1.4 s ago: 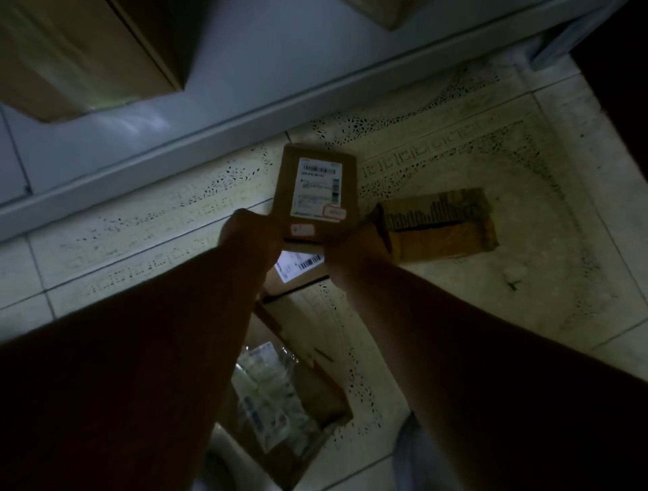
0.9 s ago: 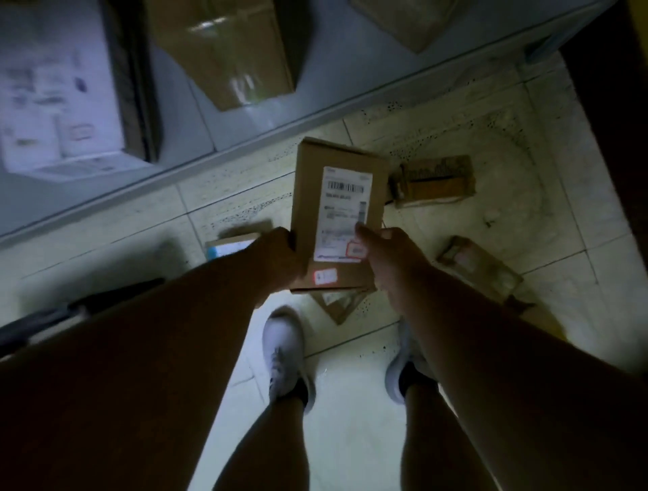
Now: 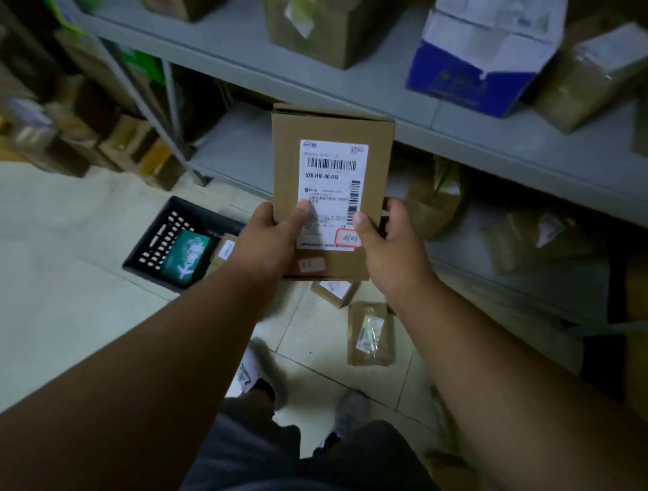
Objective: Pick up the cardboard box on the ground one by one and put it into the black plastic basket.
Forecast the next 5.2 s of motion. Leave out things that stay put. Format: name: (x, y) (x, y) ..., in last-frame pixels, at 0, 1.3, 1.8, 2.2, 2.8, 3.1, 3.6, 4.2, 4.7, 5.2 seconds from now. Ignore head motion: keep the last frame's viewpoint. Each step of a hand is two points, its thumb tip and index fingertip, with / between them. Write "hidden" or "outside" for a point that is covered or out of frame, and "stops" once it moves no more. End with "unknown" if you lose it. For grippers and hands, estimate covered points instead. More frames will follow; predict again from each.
brown cardboard box with white label and two red-edged stickers: (330, 192) (169, 236) (206, 277) (210, 278) (201, 270) (198, 271) (212, 279) stops
left hand: (305, 202)/(301, 204) (156, 239)/(143, 230) (196, 271)/(191, 275) (202, 279)/(201, 274) (193, 253)/(193, 259) (184, 266)/(183, 262) (205, 275)/(207, 266) (200, 256)/(203, 241) (206, 263)/(217, 245) (327, 354)/(344, 337)
right hand: (357, 212)/(363, 204) (192, 226)/(195, 220) (221, 268)/(222, 267) (216, 277)/(221, 275) (216, 272)/(218, 271) (209, 287)/(212, 276) (223, 281)/(226, 276) (218, 259)/(224, 244) (228, 259)/(249, 244) (342, 364)/(375, 359)

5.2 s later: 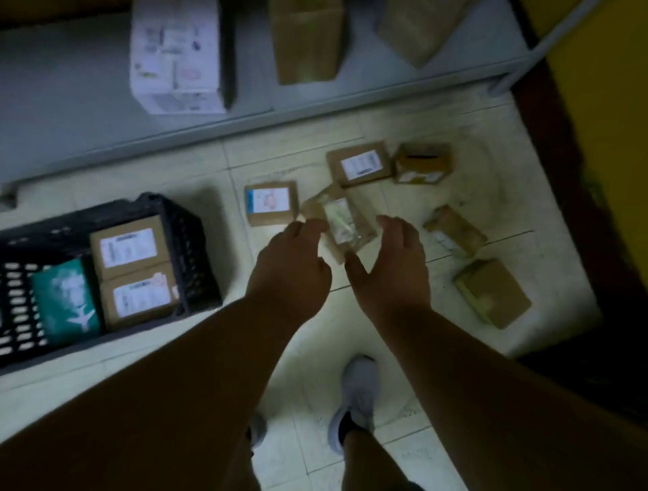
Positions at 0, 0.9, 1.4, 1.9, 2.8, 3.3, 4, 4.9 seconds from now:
cardboard box with shiny clear tape over its label: (339, 221) (339, 221) (339, 221) (341, 221) (269, 148) (121, 292) outside (70, 292)
left hand: (322, 256)/(326, 221) (377, 163)/(382, 142) (348, 181)/(348, 172) (330, 194)/(322, 199) (250, 111)/(210, 102) (78, 298)/(73, 297) outside (26, 330)/(26, 296)
right hand: (347, 253)/(379, 218) (392, 161)/(410, 149) (366, 190)/(373, 181) (352, 210)/(358, 220) (290, 147)/(304, 145) (139, 276)/(147, 270) outside (48, 316)/(73, 295)

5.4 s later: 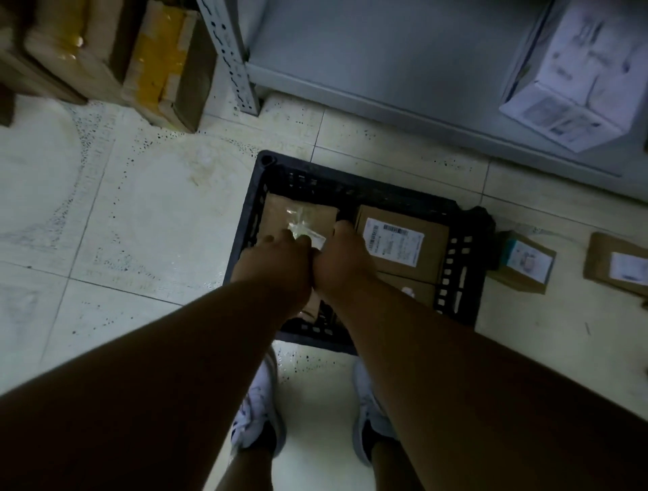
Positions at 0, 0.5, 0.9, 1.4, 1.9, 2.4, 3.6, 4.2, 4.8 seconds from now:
cardboard box with shiny clear tape over its label: (299, 233) (291, 252) stops
left hand: (301, 268)/(306, 248) (450, 299)/(463, 248) outside outside outside outside outside outside outside
right hand: (312, 250)/(332, 229) (494, 324)/(546, 278) outside outside outside outside outside outside outside

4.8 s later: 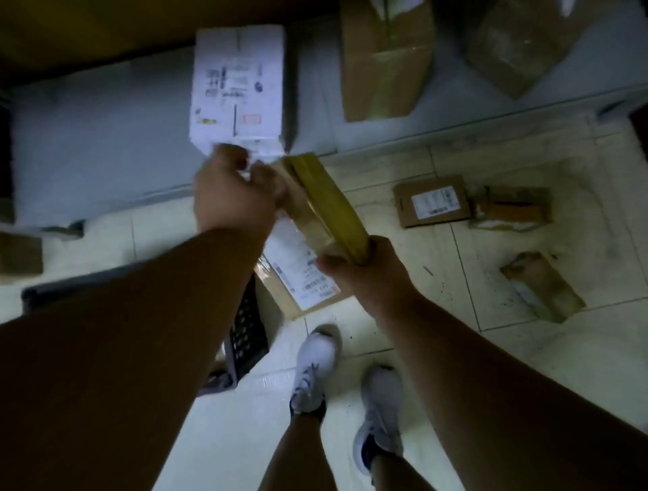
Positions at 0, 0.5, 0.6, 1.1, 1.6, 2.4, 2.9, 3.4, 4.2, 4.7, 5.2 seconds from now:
cardboard box with yellowish tape and large white label: (304, 238) (198, 317) (184, 339) (135, 348) (167, 294) stops
left hand: (258, 163)/(248, 160) (152, 311)/(160, 312) (137, 328)/(143, 332) (103, 358)/(114, 359) (171, 322)/(173, 316) (159, 310)/(165, 286) (334, 299)/(337, 267) (428, 286)/(424, 266) (384, 249)/(382, 236) (458, 236)/(460, 222) (428, 242)/(427, 224)
right hand: (313, 264)/(344, 245) (212, 317)/(222, 324) (192, 333)/(197, 352) (150, 345)/(160, 334) (167, 323)/(164, 292) (195, 307)/(203, 270) (347, 299)/(375, 266) (440, 287)/(458, 261) (388, 248)/(397, 231) (466, 223)/(472, 215) (471, 226)/(474, 224)

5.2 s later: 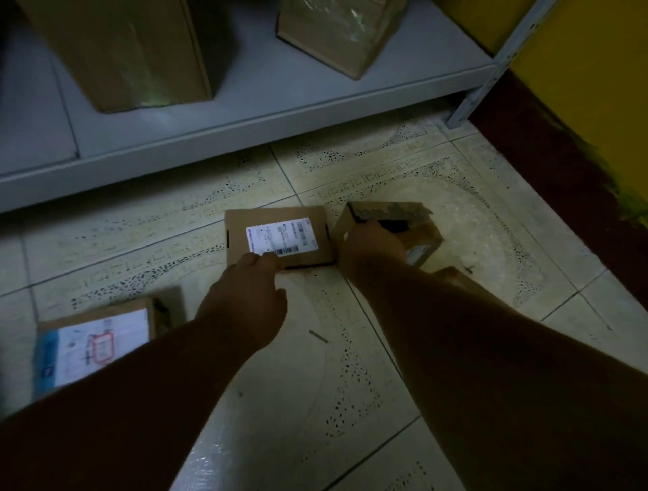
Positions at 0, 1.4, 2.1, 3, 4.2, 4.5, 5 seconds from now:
worn cardboard box with orange tape: (395, 231) outside hidden outside hidden hidden hidden
small cardboard box with blue-and-white label: (96, 346) (96, 346) (96, 346) (96, 346) (96, 346) (96, 346) outside
right hand: (351, 245)/(356, 243) outside unknown

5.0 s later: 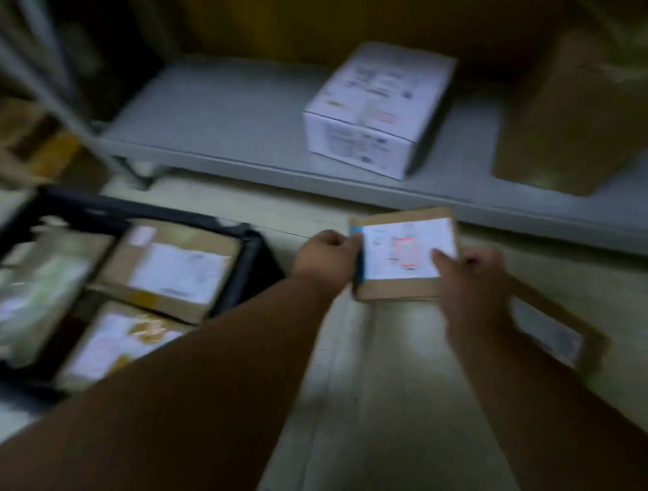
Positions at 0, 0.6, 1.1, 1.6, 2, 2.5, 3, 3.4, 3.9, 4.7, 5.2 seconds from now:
small cardboard box with blue-and-white label: (403, 253) (26, 264) outside outside outside outside outside outside hidden hidden hidden
left hand: (359, 233)/(352, 253) outside/(18, 260) outside outside outside outside outside (111, 207)/(92, 178) (462, 258)/(474, 218) (487, 345)/(488, 314) (473, 348)/(471, 318)
right hand: (425, 245)/(447, 256) (105, 241)/(115, 231) (44, 296)/(66, 262) (16, 279)/(40, 264) (40, 269)/(66, 266) outside/(38, 258) outside (128, 202)/(118, 172) (471, 267)/(485, 249) (496, 368)/(517, 349) (528, 363)/(550, 342)

